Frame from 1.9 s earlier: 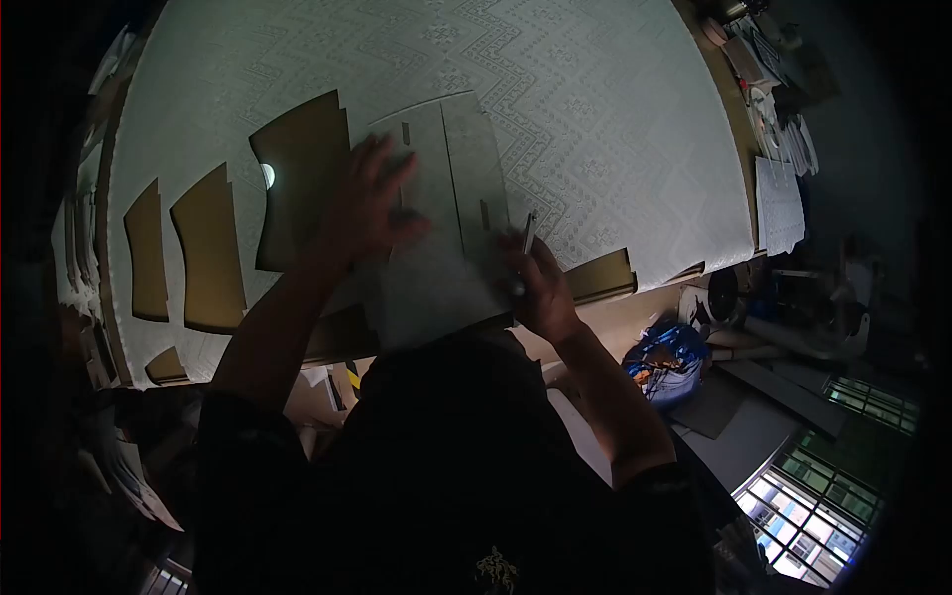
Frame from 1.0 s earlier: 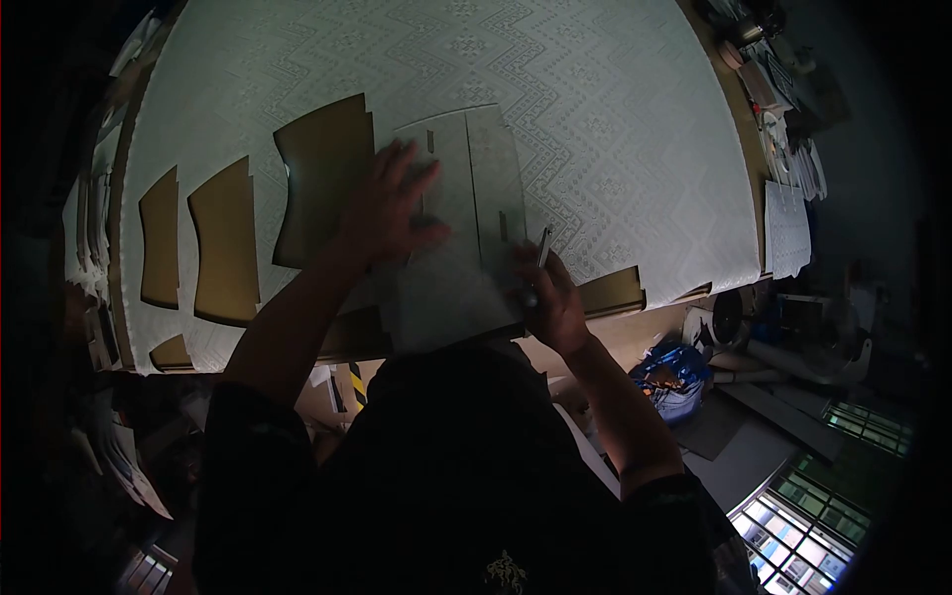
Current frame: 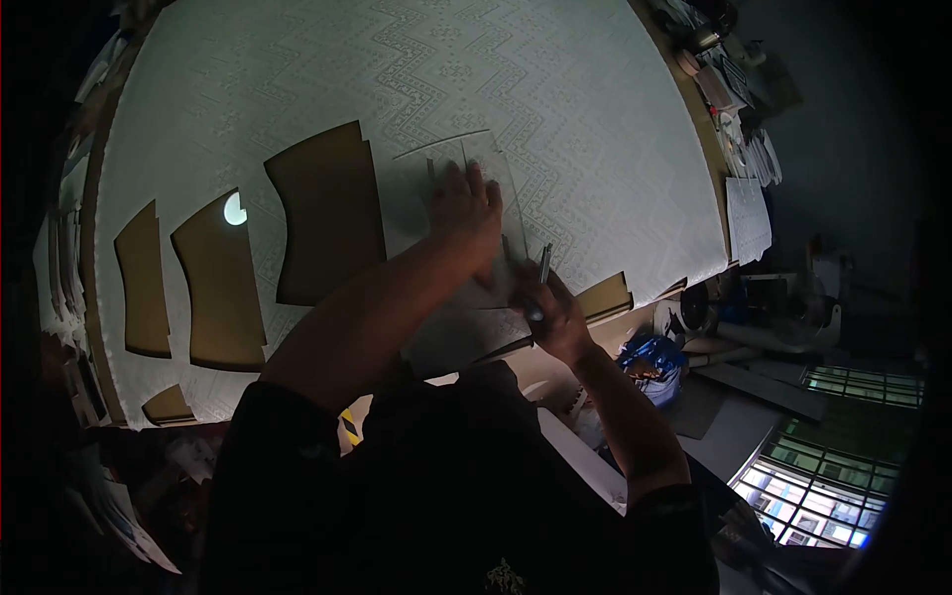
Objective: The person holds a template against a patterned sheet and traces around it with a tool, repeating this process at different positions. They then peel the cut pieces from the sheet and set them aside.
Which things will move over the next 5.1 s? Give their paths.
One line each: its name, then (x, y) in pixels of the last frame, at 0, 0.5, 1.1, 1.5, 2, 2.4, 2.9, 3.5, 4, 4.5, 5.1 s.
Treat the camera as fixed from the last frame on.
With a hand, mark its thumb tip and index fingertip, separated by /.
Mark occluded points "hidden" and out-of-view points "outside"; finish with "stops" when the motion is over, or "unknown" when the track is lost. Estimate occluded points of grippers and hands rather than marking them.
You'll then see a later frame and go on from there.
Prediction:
metal cutting knife: (541, 278) (544, 281) (573, 317) (564, 304) (555, 308) (438, 322) (565, 332) (555, 320) (542, 313) (545, 307) (568, 277)
right hand: (523, 304)/(523, 285) (528, 311)/(528, 291) (569, 323)/(570, 309) (560, 310)/(561, 302) (554, 313)/(552, 307) (419, 327)/(413, 315) (554, 337)/(555, 324) (550, 318)/(555, 315) (534, 316)/(543, 315) (537, 308)/(547, 304) (565, 286)/(564, 278)

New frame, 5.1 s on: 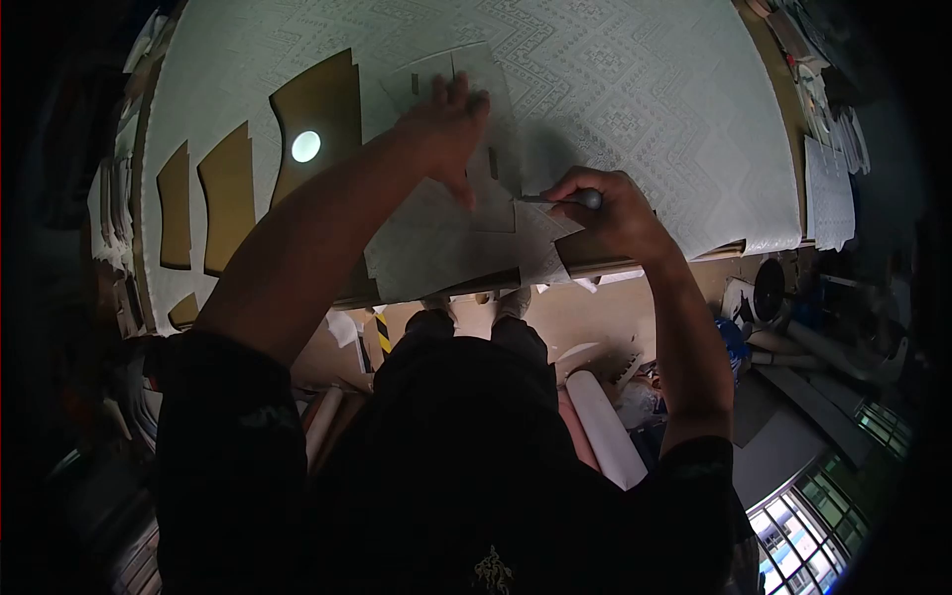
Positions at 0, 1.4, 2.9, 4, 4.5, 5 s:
metal cutting knife: (559, 199) (548, 210) (523, 41) (505, 46) (509, 39) (500, 16)
left hand: (459, 204)/(478, 94) (464, 202)/(481, 93) (464, 204)/(478, 99) (466, 202)/(479, 95) (467, 204)/(477, 97) (474, 156)/(473, 101)
right hand: (556, 211)/(553, 200) (538, 203)/(550, 202) (525, 50)/(523, 45) (496, 45)/(506, 42) (500, 42)/(509, 35) (506, 28)/(504, 20)

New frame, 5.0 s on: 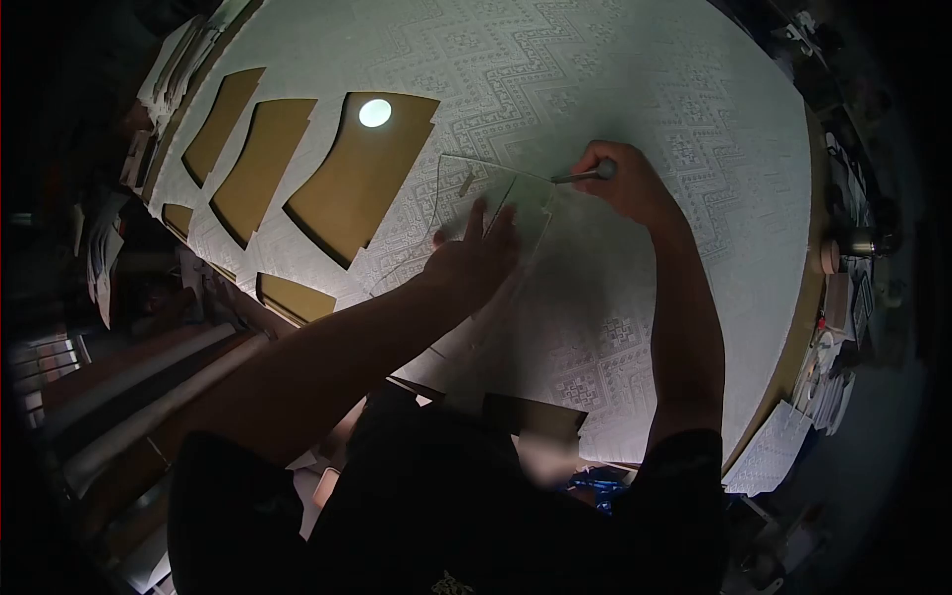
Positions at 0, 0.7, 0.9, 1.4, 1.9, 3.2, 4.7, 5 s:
clear plastic template: (473, 250) (473, 250) (473, 250) (473, 250) (473, 250) (458, 250) (608, 299) (609, 291)
metal cutting knife: (583, 174) (466, 142) (458, 128) (426, 127) (418, 207) (518, 394) (648, 366) (620, 353)
cut white patterned piece: hidden hidden hidden hidden hidden (447, 255) (451, 270) (370, 239)
left hand: (474, 282)/(506, 234) (505, 267)/(511, 245) (510, 267)/(511, 235) (499, 276)/(502, 262) (519, 263)/(517, 232) (441, 321)/(477, 261) (441, 260)/(416, 240) (345, 248)/(336, 233)
right hand: (579, 190)/(584, 180) (463, 154)/(463, 143) (460, 141)/(455, 130) (438, 137)/(429, 133) (427, 226)/(417, 218) (497, 398)/(511, 378) (588, 364)/(628, 356) (571, 361)/(601, 341)

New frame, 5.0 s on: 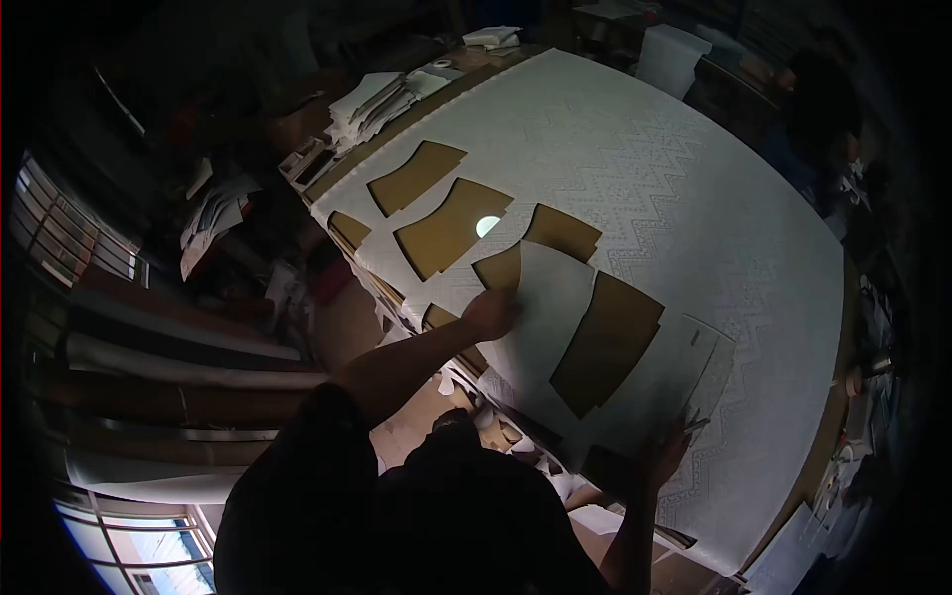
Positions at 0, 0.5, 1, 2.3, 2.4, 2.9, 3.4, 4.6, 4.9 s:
metal cutting knife: (690, 428) (577, 348) (556, 333) (549, 327) (551, 328) (562, 338) (577, 435) (683, 497) (705, 449)
cut white patterned piece: (541, 309) (448, 238) (371, 75) (359, 98) (366, 92) (366, 92) (366, 92) hidden hidden
left hand: (521, 310)/(511, 299) (439, 225)/(447, 216) (353, 68)/(351, 57) (369, 109)/(371, 96) (388, 116)/(384, 94) (508, 238)/(522, 211) (556, 376)/(573, 349) (666, 380)/(688, 355) (667, 375)/(688, 351)
right hand: (654, 434)/(678, 419) (535, 361)/(554, 338) (525, 343)/(547, 317) (528, 340)/(543, 311) (525, 343)/(543, 311) (525, 342)/(546, 327) (547, 440)/(562, 434) (655, 490)/(674, 486) (672, 454)/(693, 443)

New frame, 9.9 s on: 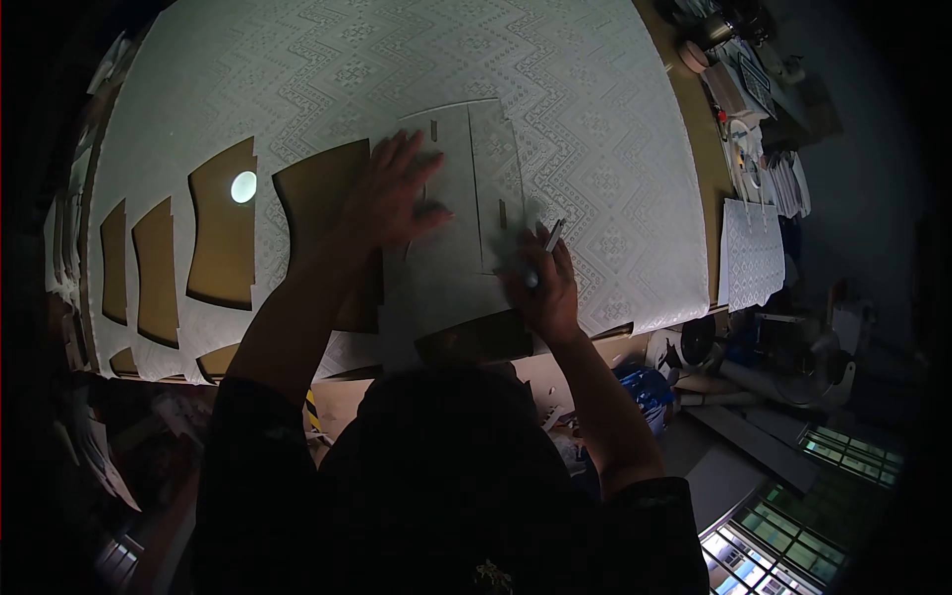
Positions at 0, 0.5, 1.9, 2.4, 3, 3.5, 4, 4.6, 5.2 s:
metal cutting knife: (547, 248) (546, 250) (545, 251) (545, 252) (546, 250) (545, 251) (547, 248) (549, 244) (565, 297)
left hand: (445, 215)/(440, 156) (445, 217)/(439, 157) (442, 216)/(439, 157) (445, 213)/(439, 155) (444, 216)/(438, 157) (445, 203)/(437, 156) (474, 252)/(473, 162) (470, 248)/(486, 148) (468, 249)/(483, 149)
right hand: (505, 275)/(524, 251) (505, 274)/(524, 251) (506, 278)/(525, 252) (506, 278)/(523, 248) (505, 276)/(523, 253) (504, 278)/(521, 250) (504, 282)/(524, 243) (513, 279)/(529, 242) (547, 313)/(550, 299)

